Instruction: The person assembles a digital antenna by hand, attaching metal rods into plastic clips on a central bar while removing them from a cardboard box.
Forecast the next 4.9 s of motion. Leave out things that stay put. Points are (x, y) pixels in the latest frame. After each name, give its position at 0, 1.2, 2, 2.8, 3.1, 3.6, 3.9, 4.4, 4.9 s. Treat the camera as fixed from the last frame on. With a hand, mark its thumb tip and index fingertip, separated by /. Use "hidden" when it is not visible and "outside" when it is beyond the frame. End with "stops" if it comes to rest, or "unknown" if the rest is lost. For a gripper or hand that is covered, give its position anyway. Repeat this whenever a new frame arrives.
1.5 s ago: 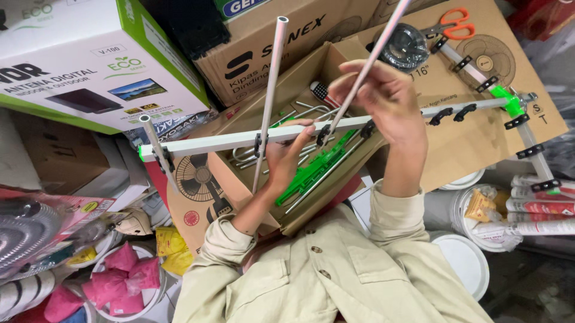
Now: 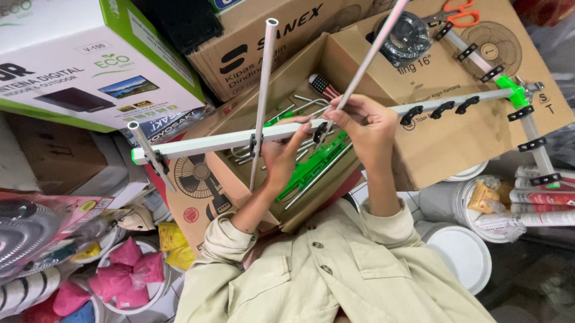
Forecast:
straight aluminium rod: (361, 72) (361, 74) (361, 73) (352, 78) (356, 76) (361, 74) (359, 76) (397, 73) (377, 70)
right hand: (334, 113)/(337, 102) (339, 121)/(333, 102) (340, 110)/(334, 104) (334, 109)/(337, 100) (335, 109)/(338, 99) (338, 108)/(342, 97) (338, 108)/(341, 98) (357, 116)/(340, 85) (343, 104)/(347, 95)

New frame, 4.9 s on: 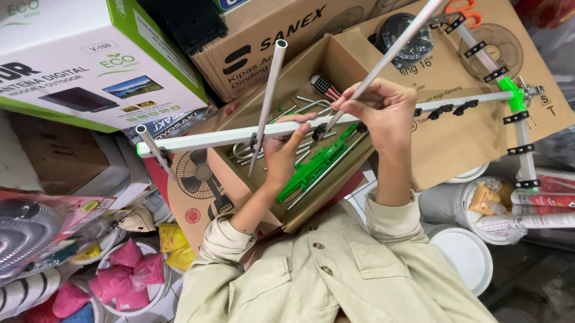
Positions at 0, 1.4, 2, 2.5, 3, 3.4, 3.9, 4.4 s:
straight aluminium rod: (379, 66) (352, 75) (355, 75) (359, 73) (354, 71) (360, 69) (372, 74) (362, 77)
right hand: (344, 101)/(348, 92) (323, 119)/(324, 109) (330, 117)/(328, 107) (328, 119)/(331, 106) (328, 116)/(331, 105) (330, 115)/(328, 104) (343, 107)/(336, 106) (337, 115)/(329, 106)

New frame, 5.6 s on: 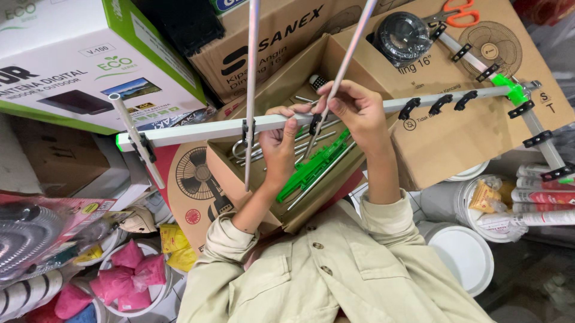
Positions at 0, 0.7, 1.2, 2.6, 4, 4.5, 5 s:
antenna boom with black clips and green ends: (343, 113) (346, 113) (355, 103) (364, 105) (369, 113) (370, 114) (370, 107)
straight aluminium rod: (341, 74) (342, 74) (351, 70) (321, 74) (315, 83) stops
left hand: (295, 119)/(291, 113) (298, 121)/(295, 110) (261, 154)/(252, 135) (264, 113)/(257, 103) (265, 118)/(262, 107) stops
right hand: (329, 101)/(322, 90) (327, 106)/(323, 107) (340, 94)/(330, 96) (320, 101)/(326, 107) (314, 93)/(310, 84) stops

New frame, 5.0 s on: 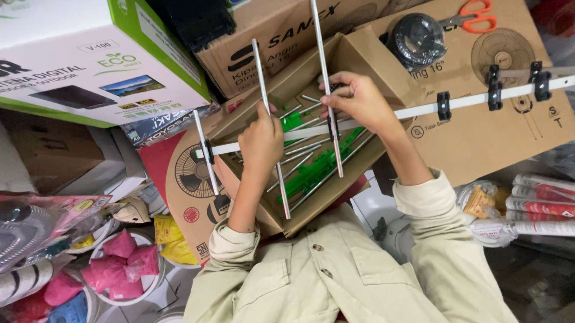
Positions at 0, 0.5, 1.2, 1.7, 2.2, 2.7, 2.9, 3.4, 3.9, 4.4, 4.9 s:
straight aluminium rod: (327, 86) (325, 85) (326, 89) (327, 93) (327, 94) (329, 108) stops
right hand: (325, 99)/(321, 86) (329, 50)/(311, 46) (323, 66)/(315, 74) (319, 80)/(316, 75) (319, 86)/(315, 80) (324, 103)/(321, 97) (325, 106)/(323, 102) (354, 128)/(349, 118) (344, 163)/(340, 149) (346, 157)/(332, 152) (351, 148)/(350, 146)

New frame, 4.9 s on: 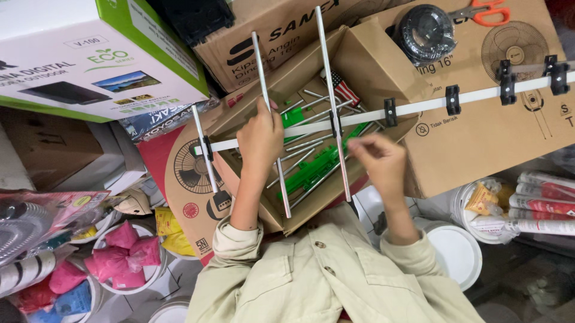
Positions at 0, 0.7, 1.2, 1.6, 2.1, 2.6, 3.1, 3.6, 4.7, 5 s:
antenna boom with black clips and green ends: (389, 112) (387, 115) (387, 114) (388, 114) (391, 116) (393, 115) (389, 116) (385, 118) (379, 115) (377, 111)
straight aluminium rod: (333, 104) (332, 104) (332, 107) (333, 106) (334, 106) (339, 110) (336, 112) (330, 111) (322, 109) (319, 107)
straight aluminium rod: (326, 176) (326, 176) (326, 176) (326, 176) (326, 176) (326, 176) (326, 176) (329, 176) (437, 164) (424, 100)
right hand: (353, 143)/(352, 141) (326, 62)/(320, 76) (320, 67)/(321, 80) (320, 66)/(323, 77) (336, 84)/(335, 75) (360, 162)/(355, 157) (353, 163)/(347, 156) (347, 165)/(347, 150) (451, 173)/(441, 174) (407, 124)/(398, 127)

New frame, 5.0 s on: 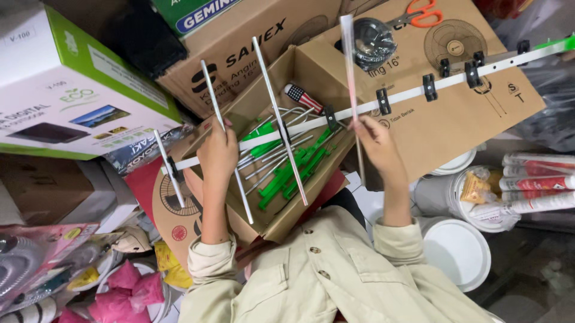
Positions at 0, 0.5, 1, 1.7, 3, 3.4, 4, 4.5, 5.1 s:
antenna boom with black clips and green ends: (332, 118) (336, 116) (335, 120) (343, 118) (344, 109) (345, 109) (344, 109) (342, 112) (353, 112)
straight aluminium rod: (279, 121) (283, 118) (286, 124) (292, 113) (294, 112) (294, 111) (292, 110) (292, 115) (299, 104)
straight aluminium rod: (354, 100) (376, 75) (374, 69) (379, 65) (377, 61) (387, 59) (354, 89) (340, 97) (353, 84)
left hand: (228, 130)/(225, 123) (232, 127)/(229, 120) (234, 130)/(230, 128) (300, 123)/(278, 94) (331, 125)/(321, 113) (330, 120)/(319, 115) (330, 121)/(316, 118) (329, 122)/(316, 119) (297, 64)/(288, 33)
right hand: (359, 125)/(354, 129) (367, 109)/(355, 112) (370, 108)/(359, 109) (378, 103)/(365, 107) (367, 87)/(359, 92) (381, 102)/(366, 107) (357, 119)/(346, 115) (351, 126)/(348, 112) (359, 120)/(354, 110)

